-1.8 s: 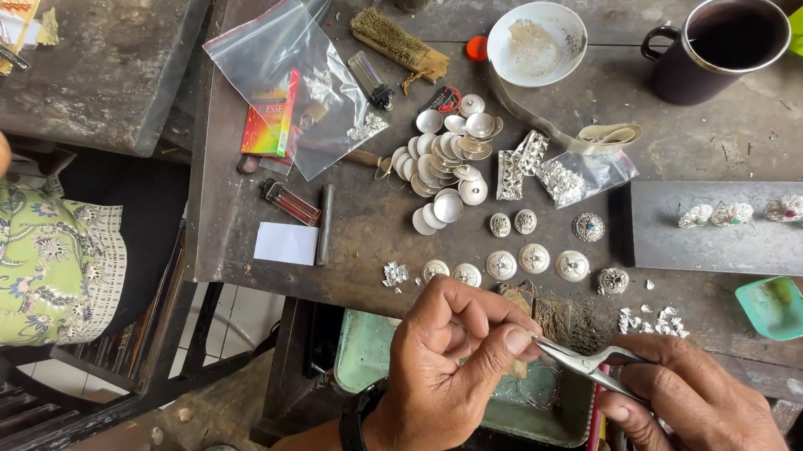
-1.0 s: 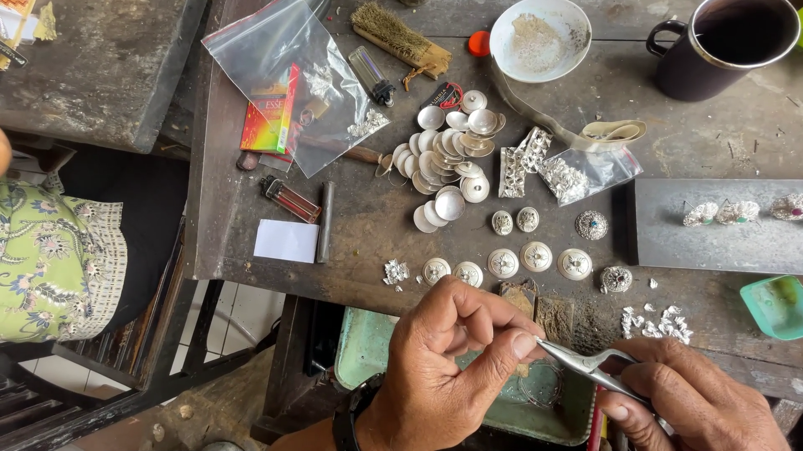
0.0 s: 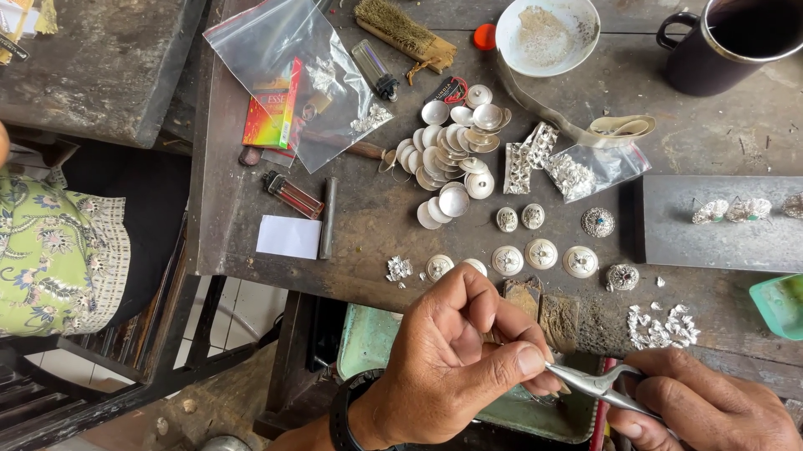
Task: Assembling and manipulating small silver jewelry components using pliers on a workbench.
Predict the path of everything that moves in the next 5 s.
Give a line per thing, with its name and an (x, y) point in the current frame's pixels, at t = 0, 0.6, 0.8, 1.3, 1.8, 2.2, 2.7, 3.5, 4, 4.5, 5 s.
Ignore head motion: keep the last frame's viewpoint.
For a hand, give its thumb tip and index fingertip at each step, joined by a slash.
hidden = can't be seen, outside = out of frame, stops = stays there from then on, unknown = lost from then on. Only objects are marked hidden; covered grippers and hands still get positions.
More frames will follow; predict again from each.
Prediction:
steel pliers: (602, 387) (626, 362) (640, 354) (767, 340) (801, 325) (688, 298) (685, 282) (636, 413) (596, 359) stops
tiny silver piece: (547, 365) (461, 295) hidden hidden hidden hidden hidden hidden hidden hidden hidden
left hand: (538, 352)/(480, 330) (449, 290)/(410, 295) (391, 259)/(383, 265) (396, 255)/(383, 256) (555, 333)/(530, 350) (565, 350)/(538, 370) (584, 372)/(550, 386) (553, 363)/(510, 351) (511, 327)/(472, 337) stops
right hand: (621, 408)/(620, 402) (637, 385)/(639, 374) (655, 374)/(662, 372) (746, 371)/(714, 357) (728, 334)/(770, 337) (704, 308)/(725, 324) (678, 305)/(726, 314) (607, 403)/(623, 414) (612, 394)/(621, 373) (612, 399)/(616, 374) (613, 400)/(616, 379)

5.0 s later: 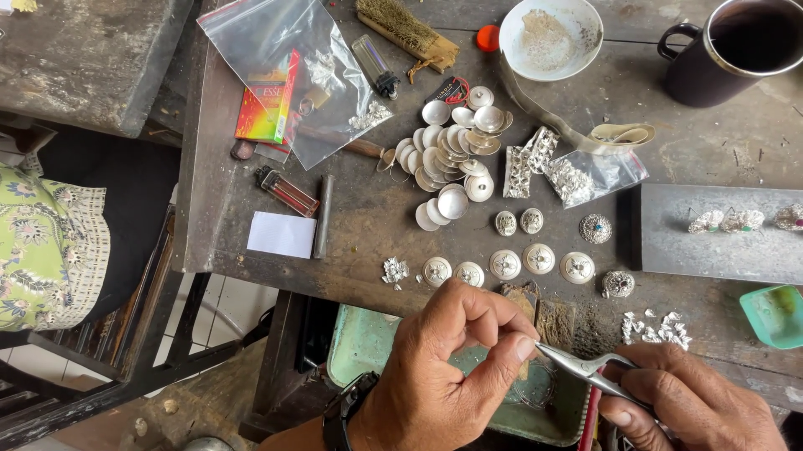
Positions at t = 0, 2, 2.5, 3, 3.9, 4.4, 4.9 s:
steel pliers: (592, 371) hidden hidden outside (686, 311) (669, 310) (640, 436)
tiny silver piece: (537, 343) (444, 291) hidden hidden hidden hidden hidden
left hand: (526, 339)/(482, 347) (431, 286)/(396, 295) (367, 272)/(369, 270) (413, 276)/(411, 276) (513, 309)/(500, 326) (598, 401)/(559, 410) (589, 417)/(540, 395)

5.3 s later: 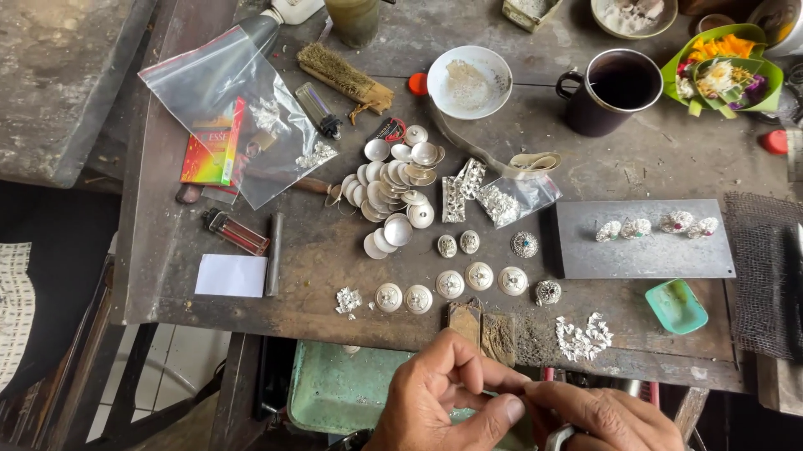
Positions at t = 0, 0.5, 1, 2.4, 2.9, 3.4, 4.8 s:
steel pliers: (560, 437) (585, 398) (526, 383) (531, 399) (583, 361) (694, 333) (578, 445)
tiny silver piece: hidden (489, 369) (473, 359) (480, 379) (338, 303) hidden hidden
left hand: (519, 403)/(474, 397) (476, 364)/(432, 365) (451, 356)/(409, 356) (463, 372)/(413, 359) (319, 303)/(315, 311) (326, 300)/(323, 303) (517, 417)/(485, 409)
right hand: (565, 415)/(532, 389) (551, 410)/(562, 429) (543, 405)/(542, 402) (540, 403)/(544, 414) (584, 379)/(580, 368) (672, 370)/(669, 384) (539, 402)/(586, 426)

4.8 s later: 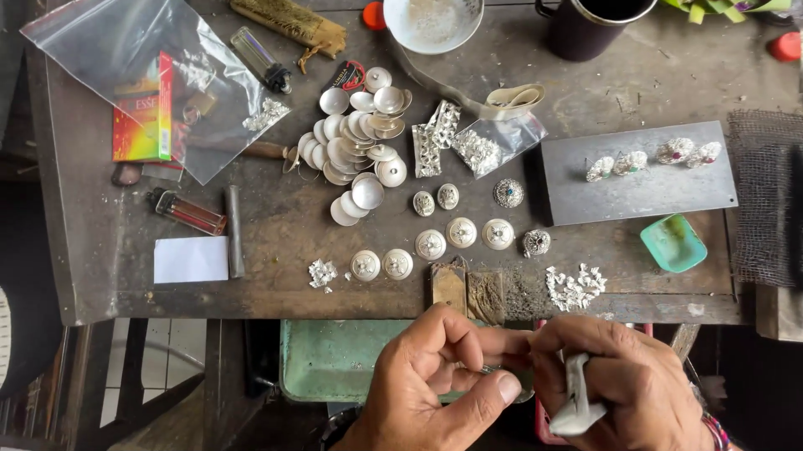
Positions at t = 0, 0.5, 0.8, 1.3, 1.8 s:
steel pliers: (576, 398) (610, 401) (635, 355) (510, 340) (511, 342)
tiny silver piece: hidden (492, 335) (479, 339) (452, 321) (456, 319)
left hand: (509, 378)/(475, 372) (480, 346)/(429, 343) (466, 341)/(420, 337) (427, 328)/(381, 322) (430, 331)/(382, 321)
right hand: (533, 357)/(584, 378) (544, 377)/(521, 361) (552, 377)/(525, 344) (517, 367)/(529, 356) (517, 369)/(521, 345)

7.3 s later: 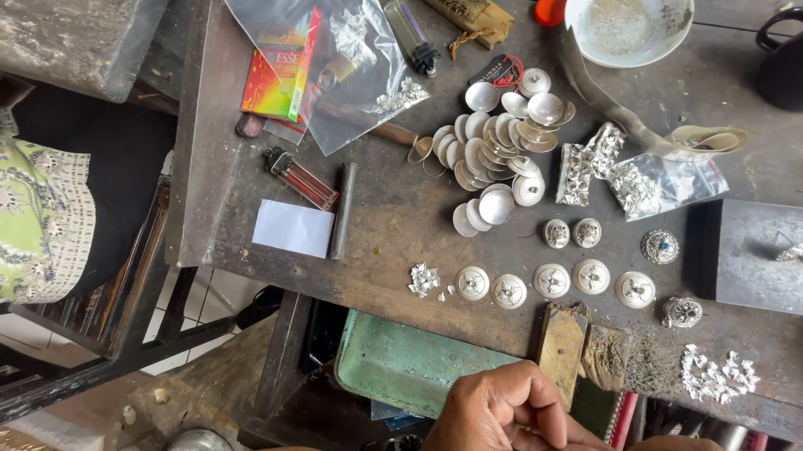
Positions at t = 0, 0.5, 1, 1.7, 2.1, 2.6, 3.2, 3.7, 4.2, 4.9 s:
steel pliers: hidden hidden hidden outside outside outside outside outside (606, 428) (600, 434)
tiny silver piece: hidden hidden hidden (681, 428) (693, 432) (692, 430) outside outside (555, 396) (557, 403)
left hand: outside/(558, 440) outside/(569, 445) outside/(583, 444) outside/(613, 437) outside outside outside/(601, 437) outside/(557, 426) (545, 404)/(504, 381) (549, 407)/(505, 377)

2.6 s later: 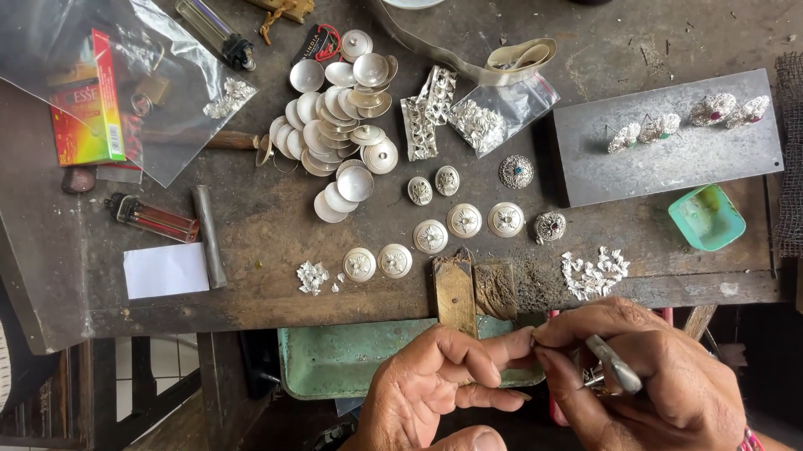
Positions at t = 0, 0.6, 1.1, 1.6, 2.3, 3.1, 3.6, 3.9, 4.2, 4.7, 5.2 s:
steel pliers: (612, 367) (625, 363) (584, 386) (500, 358) (498, 365) (507, 370) (584, 299) (599, 294) (622, 287) (720, 256) (606, 264)
tiny silver piece: (534, 342) (513, 378) (469, 396) (431, 349) (435, 355) (444, 373) hidden hidden hidden hidden hidden
left hand: (502, 432)/(489, 383) (498, 402)/(468, 376) (461, 397)/(420, 382) (392, 369)/(358, 358) (394, 371)/(357, 355) (404, 379)/(355, 366) (243, 319)/(230, 339) (254, 297)/(239, 319) (292, 290)/(264, 318) (560, 377)/(518, 409) (538, 372)/(527, 403)
right hand: (546, 350)/(584, 358) (542, 395)/(591, 401) (526, 406)/(531, 403) (504, 379)/(526, 386) (508, 371)/(517, 372) (505, 375)/(524, 382) (593, 303)/(578, 304) unknown

